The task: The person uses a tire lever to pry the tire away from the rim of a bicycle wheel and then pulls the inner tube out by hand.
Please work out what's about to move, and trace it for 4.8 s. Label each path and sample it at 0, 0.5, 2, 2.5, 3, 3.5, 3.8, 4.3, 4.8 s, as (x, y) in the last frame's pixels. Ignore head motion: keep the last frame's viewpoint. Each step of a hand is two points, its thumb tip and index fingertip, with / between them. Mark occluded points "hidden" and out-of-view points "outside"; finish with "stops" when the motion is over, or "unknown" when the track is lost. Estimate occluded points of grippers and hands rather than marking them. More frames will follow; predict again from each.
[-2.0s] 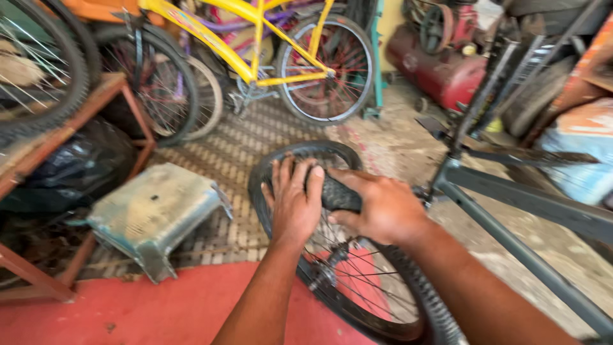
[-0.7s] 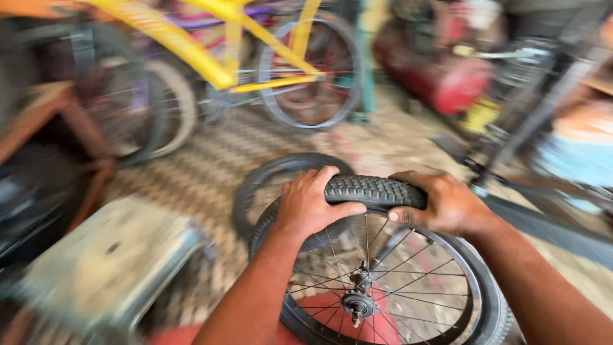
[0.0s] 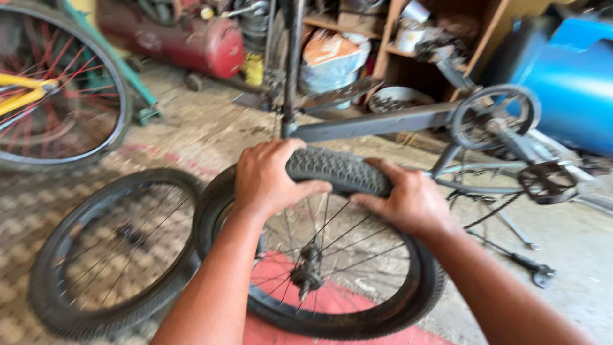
bicycle wheel with knobby tire and sprocket: (318, 247) (334, 278) (434, 278) (399, 301) (440, 279) (447, 278) (438, 270) (430, 264) (445, 270)
left hand: (329, 187)/(303, 148) (320, 214)/(286, 170) (407, 266)/(392, 203) (381, 255)/(389, 193) (408, 259)/(383, 198) (411, 264)/(388, 202) (408, 265)/(386, 203) (401, 283)/(374, 219) (414, 280)/(387, 218)
right hand: (352, 203)/(369, 158) (400, 224)/(420, 178) (375, 268)/(356, 266) outside (389, 263)/(375, 277) (379, 267)/(379, 256) (370, 256)/(348, 261) (367, 254)/(354, 257) (380, 269)/(376, 266)

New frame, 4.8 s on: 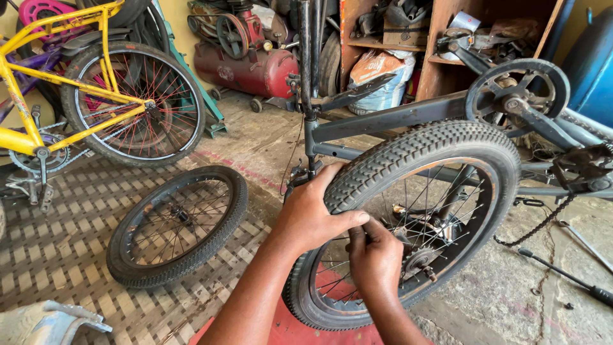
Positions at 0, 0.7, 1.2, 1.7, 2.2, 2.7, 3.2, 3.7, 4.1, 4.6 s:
bicycle wheel with knobby tire and sprocket: (407, 220) (413, 221) (411, 224) (395, 221) stops
left hand: (366, 216)/(348, 167) (367, 213)/(347, 180) (387, 206)/(363, 172) (343, 201)/(330, 168) (342, 208)/(327, 171) stops
right hand: (354, 223)/(353, 223) (358, 219)/(357, 217) (371, 213)/(358, 218) (337, 218)/(332, 218) (339, 214)/(332, 223) (332, 216)/(328, 224) (339, 214)/(333, 224) (331, 221)/(327, 219) (335, 218)/(332, 223) (335, 214)/(331, 222)

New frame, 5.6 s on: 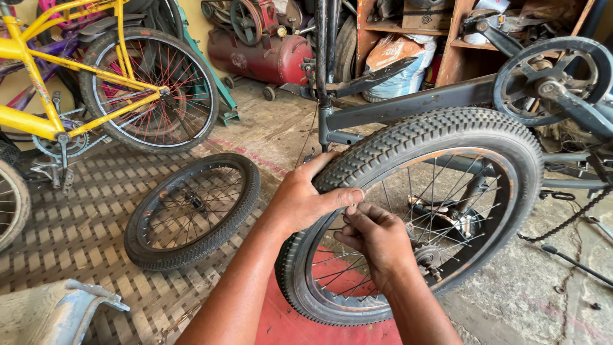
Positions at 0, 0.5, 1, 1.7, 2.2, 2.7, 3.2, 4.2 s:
bicycle wheel with knobby tire and sprocket: (412, 215) (414, 216) (415, 218) (426, 218) (443, 221) (431, 219) (363, 213) (365, 199)
left hand: (360, 198)/(341, 155) (361, 200)/(342, 153) (371, 191)/(348, 140) (384, 205)/(363, 145) (374, 211)/(367, 152) (337, 218)/(339, 152) (311, 185)/(293, 157) (318, 166)/(278, 153)
right hand: (352, 208)/(348, 212) (358, 204)/(351, 214) (366, 203)/(360, 212) (384, 204)/(376, 203) (389, 199)/(379, 205) (362, 200)/(356, 208) (287, 224)/(286, 224) (279, 230)/(275, 225)

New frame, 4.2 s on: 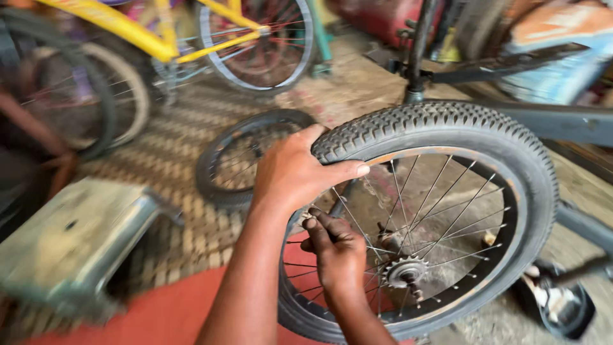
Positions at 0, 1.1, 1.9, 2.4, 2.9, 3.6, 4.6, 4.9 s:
bicycle wheel with knobby tire and sprocket: (417, 225) (467, 342) (456, 343) (465, 344) outside outside outside outside
left hand: (365, 172)/(329, 141) outside/(299, 337) outside outside outside outside outside outside
right hand: (309, 222)/(309, 213) outside outside outside outside outside outside outside

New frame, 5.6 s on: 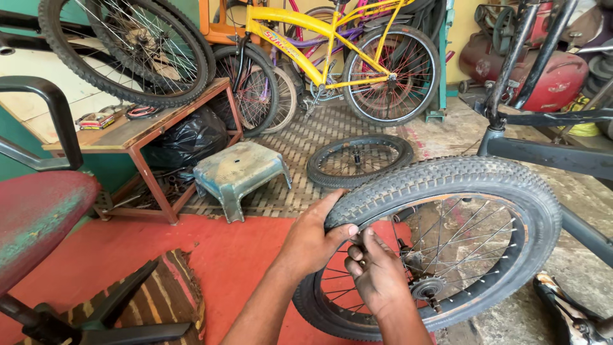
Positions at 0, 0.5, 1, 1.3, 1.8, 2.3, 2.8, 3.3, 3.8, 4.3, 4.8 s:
bicycle wheel with knobby tire and sprocket: (428, 249) (425, 244) (426, 246) (410, 240) (395, 239) (392, 239) (393, 247) (405, 259) (385, 256) (368, 261) (368, 258)
left hand: (354, 230)/(342, 191) (351, 224)/(339, 186) (357, 228)/(338, 187) (342, 219)/(325, 184) (321, 211)/(310, 187) (320, 217)/(314, 192) (323, 230)/(315, 196) (380, 225)/(347, 179) (333, 226)/(312, 181) (380, 225)/(339, 169) (335, 218)/(306, 171)
right hand: (372, 231)/(360, 233) (361, 233)/(354, 225) (365, 232)/(355, 232) (399, 252)/(391, 251) (521, 291)/(514, 296) (526, 281)/(539, 293) (417, 181)/(435, 131) (401, 206)/(421, 162) (424, 216)/(434, 159) (424, 226)/(448, 194) (428, 235)/(441, 174)

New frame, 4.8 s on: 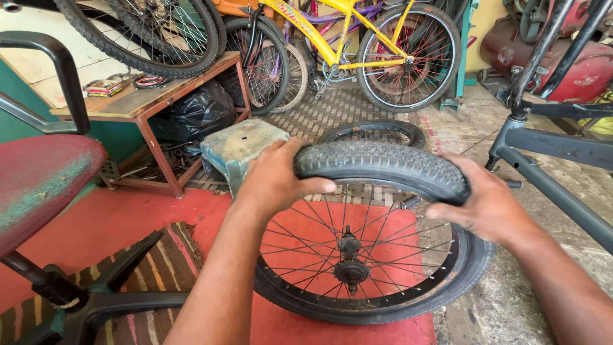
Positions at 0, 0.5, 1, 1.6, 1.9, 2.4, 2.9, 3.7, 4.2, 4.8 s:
bicycle wheel with knobby tire and sprocket: (364, 235) (360, 231) (359, 233) (365, 238) (386, 241) (391, 241) (366, 238) (384, 227) (386, 228) (390, 214)
left hand: (332, 193)/(306, 144) (324, 179)/(297, 139) (320, 185)/(292, 143) (349, 185)/(331, 138) (369, 195)/(362, 150) (339, 208)/(322, 179) (294, 210)/(280, 176) (343, 201)/(330, 167) (351, 198)/(336, 147) (428, 178)/(402, 156)
right hand: (426, 216)/(445, 155) (442, 213)/(464, 184) (447, 214)/(448, 198) (398, 194)/(420, 142) (378, 202)/(397, 147) (401, 187)/(421, 150) (469, 231)/(487, 195) (441, 204)/(455, 155) (435, 191)/(466, 164) (449, 181)/(472, 147)

